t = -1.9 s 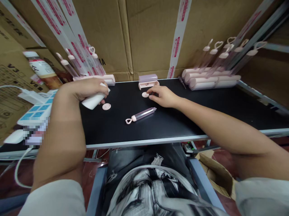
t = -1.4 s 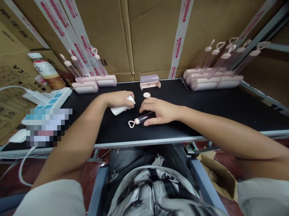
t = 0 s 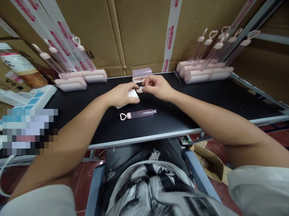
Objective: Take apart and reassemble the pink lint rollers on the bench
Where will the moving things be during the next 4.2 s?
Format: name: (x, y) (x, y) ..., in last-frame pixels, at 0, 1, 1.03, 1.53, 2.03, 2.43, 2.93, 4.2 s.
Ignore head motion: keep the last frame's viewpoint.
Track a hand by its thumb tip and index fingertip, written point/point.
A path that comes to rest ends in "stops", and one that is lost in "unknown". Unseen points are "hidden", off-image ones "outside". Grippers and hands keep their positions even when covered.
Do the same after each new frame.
white adhesive roll: (128, 98) (132, 87) (132, 87) (128, 88) (119, 82) (126, 82) (128, 81) (141, 83)
round pink end cap: (140, 89) (137, 84) (137, 84) hidden hidden hidden hidden hidden
round pink end cap: (141, 90) (141, 90) (141, 90) (141, 90) (144, 90) (146, 91) (149, 91) hidden
left hand: (139, 102)/(138, 91) (142, 93)/(135, 75) (141, 93)/(135, 75) (140, 88)/(131, 70) (121, 67)/(118, 69) (120, 70)/(118, 75) (126, 77)/(119, 75) (139, 94)/(140, 74)
right hand: (141, 90)/(147, 89) (140, 91)/(142, 64) (139, 93)/(140, 66) (138, 97)/(134, 71) unknown

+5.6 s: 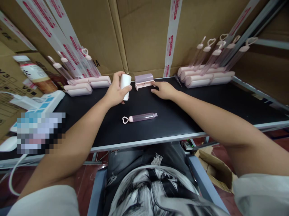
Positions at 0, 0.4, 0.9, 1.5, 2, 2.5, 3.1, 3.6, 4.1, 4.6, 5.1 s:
white adhesive roll: (126, 86) (128, 88) (133, 87) (134, 87) (138, 90) (139, 91) (144, 91) (134, 89) (126, 88) (125, 88) (130, 92)
pink roller frame: (145, 85) (148, 95) (148, 101) (143, 97) (144, 97) (146, 98) (150, 96) (151, 98) (133, 89) (132, 88) (137, 94)
translucent handle with heart loop: (140, 118) (140, 118) (140, 118) (140, 118) (140, 118) (140, 118) (140, 118) (140, 118) (140, 118) (150, 97) (149, 101)
left hand: (133, 89)/(125, 76) (132, 86)/(127, 78) (138, 88)/(132, 76) (139, 88)/(133, 74) (142, 93)/(138, 76) (144, 92)/(141, 79) (151, 92)/(148, 80) unknown
right hand: (152, 90)/(151, 86) (155, 84)/(149, 82) (150, 94)/(149, 91) (144, 85)/(149, 87) (145, 80)/(149, 88) (145, 76)/(148, 87) (149, 71)/(150, 85) (148, 72)/(148, 86) (149, 131)/(146, 119) (149, 92)/(147, 90) (143, 102)/(143, 103)

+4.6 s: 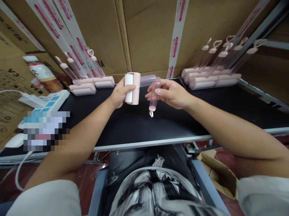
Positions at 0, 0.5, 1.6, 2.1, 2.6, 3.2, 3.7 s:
white adhesive roll: (129, 88) (134, 92) (140, 96) (145, 85) (145, 88) (145, 85) (148, 83)
pink roller frame: (136, 89) (141, 94) (146, 99) (153, 89) (152, 91) (152, 90) (155, 84)
translucent handle with heart loop: (154, 98) (153, 102) (162, 107) (165, 102) (165, 103) (163, 104) (162, 100)
translucent purple roller cover: (148, 80) (148, 80) (148, 80) (140, 78) (134, 76) (143, 82) (147, 82)
left hand: (137, 87)/(135, 79) (142, 94)/(140, 84) (150, 96)/(146, 88) unknown
right hand: (153, 93)/(151, 91) (146, 102)/(146, 104) (145, 103)/(152, 107) (149, 92)/(153, 96) (149, 95)/(151, 98) (148, 94)/(152, 97) (151, 87)/(147, 96)

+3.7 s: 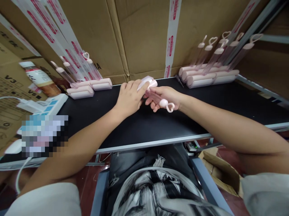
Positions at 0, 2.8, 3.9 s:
pink roller frame: (151, 85) (96, 90) (96, 90)
translucent handle with heart loop: (159, 100) (90, 72) (90, 72)
translucent purple roller cover: (143, 83) (96, 94) (96, 94)
translucent purple roller cover: (200, 83) (184, 85) (128, 87)
pink roller frame: (200, 79) (185, 79) (165, 67)
translucent handle with heart loop: (214, 60) (205, 52) (183, 61)
left hand: (142, 101)/(149, 84) (129, 87)/(127, 87) (126, 93)/(126, 83)
right hand: (148, 88)/(144, 97) (202, 40)/(196, 53) (191, 39)/(176, 60)

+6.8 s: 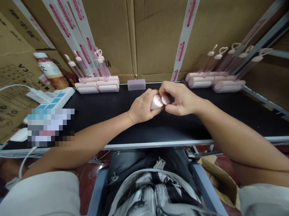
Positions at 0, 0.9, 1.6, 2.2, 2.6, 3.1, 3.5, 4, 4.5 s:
pink roller frame: (166, 100) (161, 102) (171, 115) stops
white adhesive roll: (154, 104) (144, 94) (138, 92) (143, 93) (137, 105) (135, 107) stops
round pink end cap: (158, 101) (141, 84) hidden hidden hidden hidden (130, 102) hidden hidden
round pink end cap: hidden hidden hidden (153, 93) (150, 104) (151, 101) (148, 100) (142, 91) (142, 91)
left hand: (162, 108)/(160, 93) (150, 90)/(143, 84) (133, 78)/(126, 84) (137, 84)/(131, 88) (134, 97)/(129, 103) (129, 100)/(128, 96) (129, 98)/(130, 100) (142, 100)/(144, 99) (154, 102)/(145, 94)
right hand: (167, 106)/(166, 100) (165, 88)/(160, 86) (152, 101)/(147, 92) (154, 96)/(147, 89) (151, 106)/(147, 100) (153, 103)/(147, 97) (153, 106)/(147, 104) (154, 100)/(144, 93) (155, 98)/(148, 92)

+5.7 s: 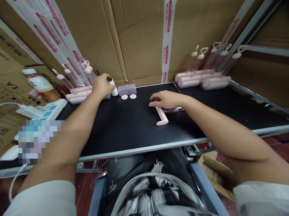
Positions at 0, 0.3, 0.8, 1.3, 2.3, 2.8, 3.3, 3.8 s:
pink roller frame: (161, 115) (161, 115) (161, 112) (141, 102) (141, 89) (123, 76) (127, 83) (136, 93)
translucent handle with heart loop: (174, 110) (174, 110) (176, 109) (152, 103) (150, 90) (138, 104) (124, 106) (129, 116)
left hand: (115, 87)/(110, 78) (119, 87)/(116, 79) (121, 81)/(113, 68) (144, 97)/(145, 102) (143, 90)/(145, 93) (122, 80)/(118, 81) (124, 84)/(124, 83) (131, 92)/(131, 91)
right hand: (150, 105)/(150, 102) (151, 105)/(150, 101) (159, 111)/(158, 105) (150, 109)/(152, 104) (142, 97)/(145, 92) (139, 109)/(140, 105) (123, 110)/(125, 108) (129, 118)/(131, 113)

